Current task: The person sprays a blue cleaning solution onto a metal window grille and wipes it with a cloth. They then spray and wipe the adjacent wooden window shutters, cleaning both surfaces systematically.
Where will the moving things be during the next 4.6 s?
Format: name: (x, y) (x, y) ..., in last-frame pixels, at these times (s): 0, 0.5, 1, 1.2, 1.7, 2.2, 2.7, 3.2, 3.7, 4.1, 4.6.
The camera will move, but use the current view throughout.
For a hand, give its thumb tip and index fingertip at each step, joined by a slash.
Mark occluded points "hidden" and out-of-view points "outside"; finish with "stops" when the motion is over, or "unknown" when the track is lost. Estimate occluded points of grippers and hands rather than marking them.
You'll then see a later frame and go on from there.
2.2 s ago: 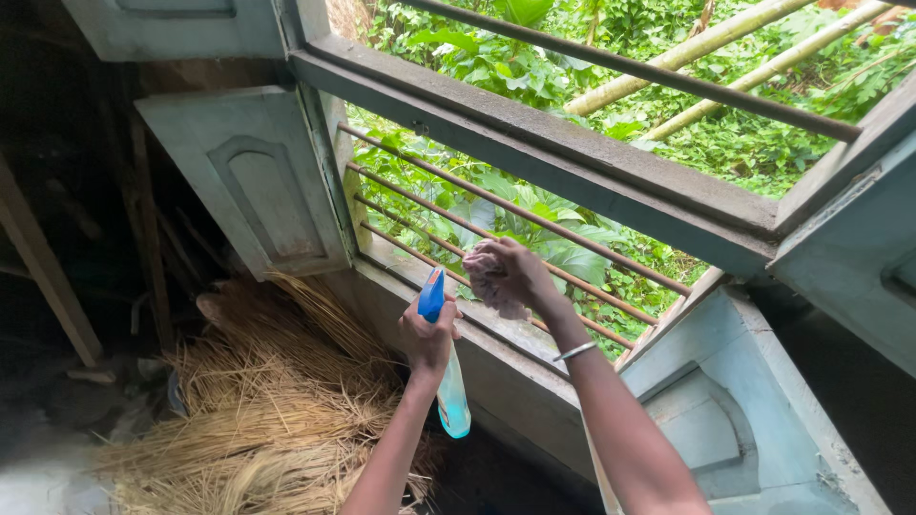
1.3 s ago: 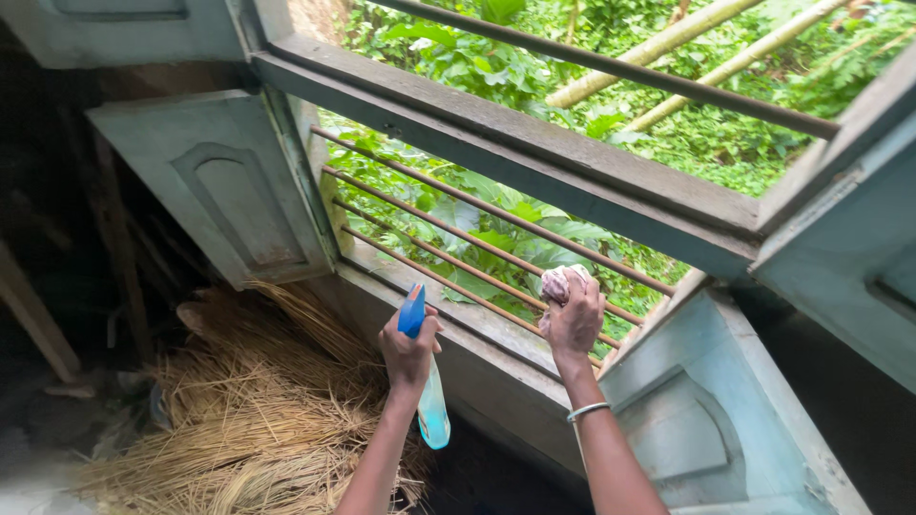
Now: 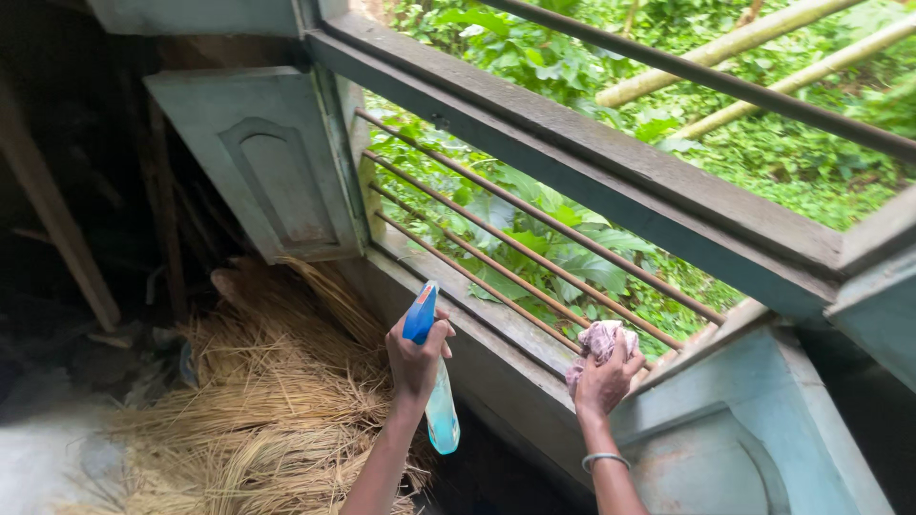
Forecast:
blue spray bottle: (434, 370) (400, 372) (407, 361) (415, 357) (395, 368) (408, 362) (427, 345) (402, 358) (395, 338) (424, 327) (431, 324)
pink cleaning cloth: (601, 351) (444, 323) (569, 361) (600, 366) (424, 356) (524, 309) (872, 182) (698, 65) (495, 133) outside outside
left hand: (442, 323)/(448, 319) (405, 324)/(410, 318) (411, 314)/(417, 307) (421, 312)/(427, 307) (398, 319)/(403, 313) (414, 308)/(422, 298) (431, 287)/(439, 279) (404, 300)/(411, 294) (399, 278)/(408, 269) (434, 264)/(442, 255) (444, 262)/(452, 253)
right hand: (593, 352)/(621, 329) (458, 307)/(444, 290) (570, 361)/(585, 340) (598, 368)/(618, 351) (426, 352)/(414, 333) (531, 300)/(513, 277) (814, 196)/outside (678, 68)/(669, 44) (487, 117)/(490, 75) (898, 82)/outside outside

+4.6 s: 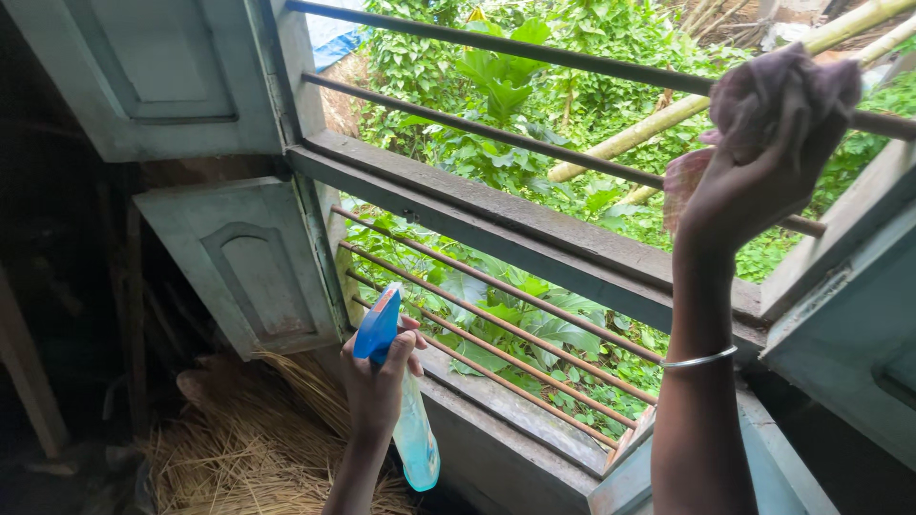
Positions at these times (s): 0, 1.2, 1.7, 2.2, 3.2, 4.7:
blue spray bottle: (401, 391) (294, 466) (391, 369) (441, 331) (366, 337) (494, 137)
pink cleaning cloth: (770, 114) (320, 191) (577, 185) (865, 11) outside outside
left hand: (408, 332)/(414, 323) (287, 400)/(296, 387) (406, 301)/(409, 296) (467, 254)/(470, 258) (373, 262)/(376, 239) outside/(529, 16)
right hand: (747, 103)/(783, 63) (313, 171)/(318, 160) (563, 158)/(601, 143) (825, 59)/outside outside outside

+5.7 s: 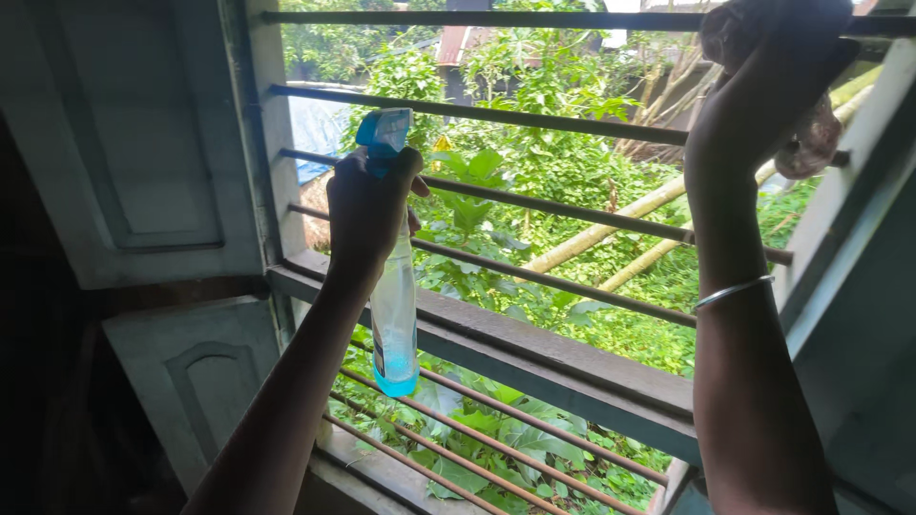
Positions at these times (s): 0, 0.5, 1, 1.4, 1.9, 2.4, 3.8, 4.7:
blue spray bottle: (391, 257) (328, 304) (295, 376) (394, 449) (468, 459) (467, 454) (340, 470) outside
pink cleaning cloth: (780, 57) (560, 77) (359, 245) (589, 410) (653, 433) (652, 389) (373, 368) (430, 322)
left hand: (415, 158)/(417, 174) (340, 196)/(351, 223) (319, 276)/(325, 300) (417, 372)/(412, 350) (494, 390)/(493, 390) (491, 391)/(487, 392) (354, 405)/(356, 388) (297, 465)/(285, 419)
right hand: (745, 63)/(810, 26) (502, 56)/(523, 17) (355, 228)/(354, 184) (571, 380)/(598, 347) (646, 414)/(677, 377) (647, 396)/(682, 357) (374, 349)/(361, 322) (434, 321)/(433, 302)

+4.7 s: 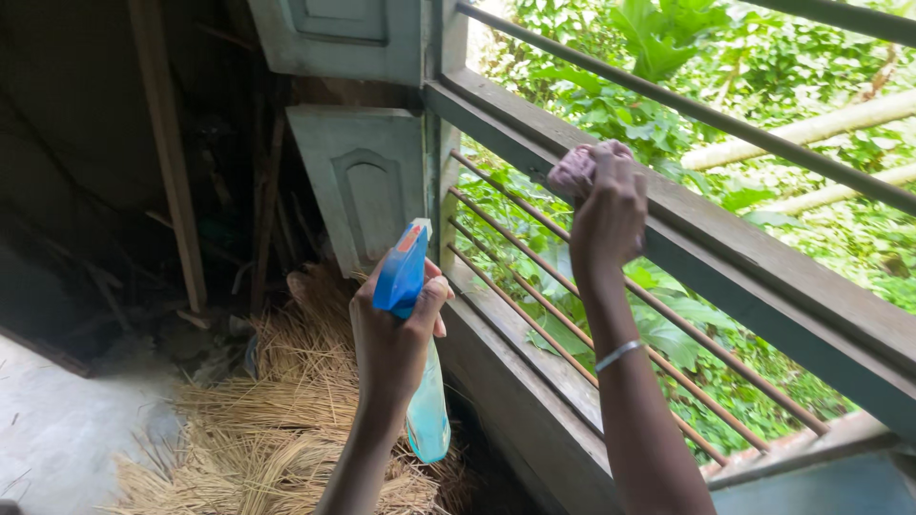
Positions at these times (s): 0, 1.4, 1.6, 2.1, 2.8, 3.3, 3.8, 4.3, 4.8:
blue spray bottle: (418, 346) (500, 369) (489, 363) (449, 361) (452, 357) (503, 356) (537, 363) (526, 364) (550, 366)
pink cleaning cloth: (587, 175) (621, 382) (639, 427) (630, 426) (644, 435) (666, 432) (704, 467) (705, 470) (737, 488)
left hand: (439, 282)/(430, 236) (526, 309)/(527, 290) (512, 305)/(514, 290) (465, 300)/(469, 302) (469, 299)/(472, 299) (526, 300)/(528, 299) (566, 307)/(566, 307) (556, 308)/(557, 303) (580, 310)/(582, 307)
right hand: (592, 175)/(598, 150) (648, 381)/(645, 371) (682, 393)/(670, 386) (651, 391)/(641, 367) (690, 396)/(640, 374) (710, 433)/(667, 396) (725, 451)/(699, 409) (729, 425)/(698, 398) (768, 454)/(744, 434)

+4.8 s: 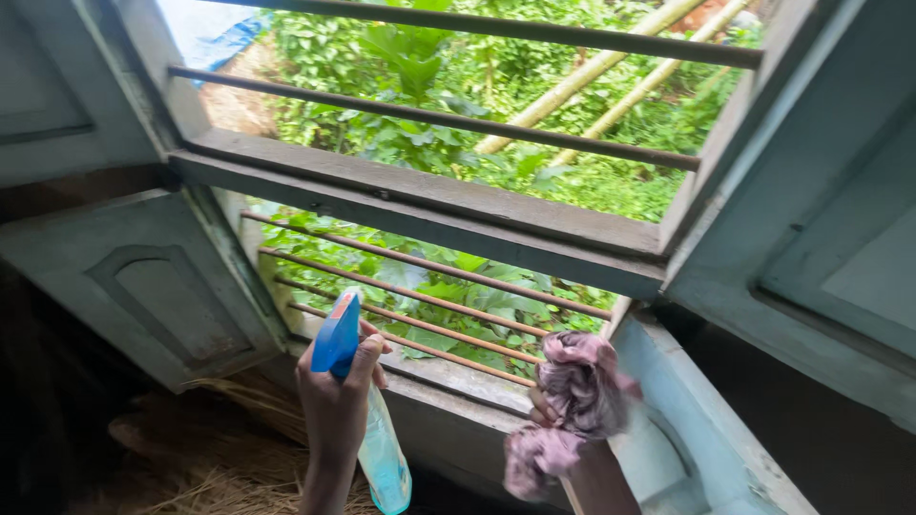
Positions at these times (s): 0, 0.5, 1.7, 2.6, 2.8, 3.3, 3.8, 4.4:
blue spray bottle: (366, 405) (398, 391) (387, 384) (354, 422) (354, 433) (329, 456) (284, 489) (334, 431)
pink cleaning cloth: (572, 408) (494, 431) (516, 374) (462, 392) (522, 312) (670, 147) (351, 234) (454, 292)
left hand: (372, 336)/(375, 331) (408, 327)/(411, 321) (397, 325)/(401, 323) (366, 354)/(369, 345) (367, 363)/(367, 357) (338, 376)/(342, 368) (279, 401)/(276, 367) (341, 348)/(344, 344)
right hand: (580, 368)/(561, 360) (527, 377)/(513, 366) (540, 357)/(534, 345) (479, 371)/(473, 354) (531, 316)/(542, 299) (611, 147)/(677, 122) (342, 249)/(329, 223) (457, 253)/(450, 241)

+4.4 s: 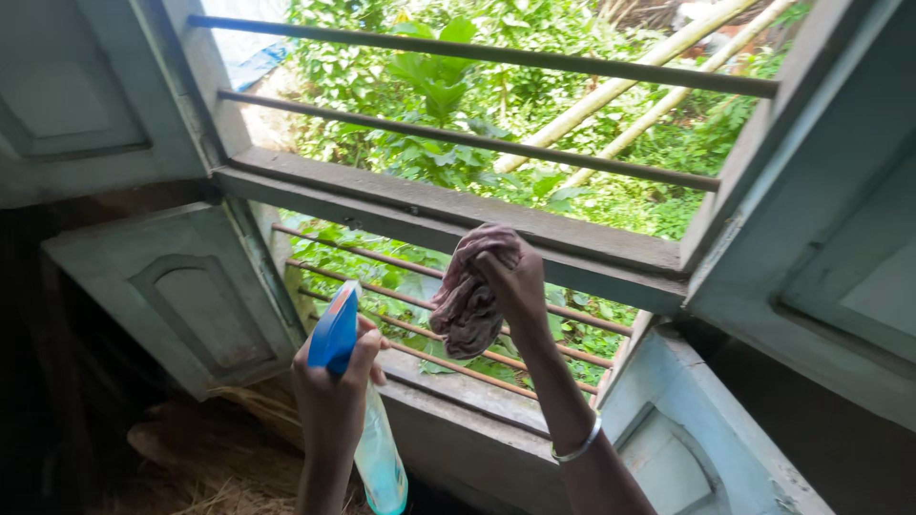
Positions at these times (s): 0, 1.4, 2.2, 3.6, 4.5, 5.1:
blue spray bottle: (364, 403) (308, 369) (387, 359) (275, 413) (394, 415) (395, 466)
pink cleaning cloth: (472, 290) (351, 235) (494, 367) (391, 45) (506, 374) (554, 436)
left hand: (372, 331)/(374, 329) (308, 288)/(305, 272) (396, 283)/(396, 275) (276, 330)/(278, 320) (411, 348)/(414, 346) (424, 418)/(428, 411)
right hand: (476, 255)/(470, 244) (346, 224)/(327, 208) (476, 358)/(480, 330) (352, 48)/(347, 42) (499, 403)/(508, 321) (551, 441)/(551, 393)

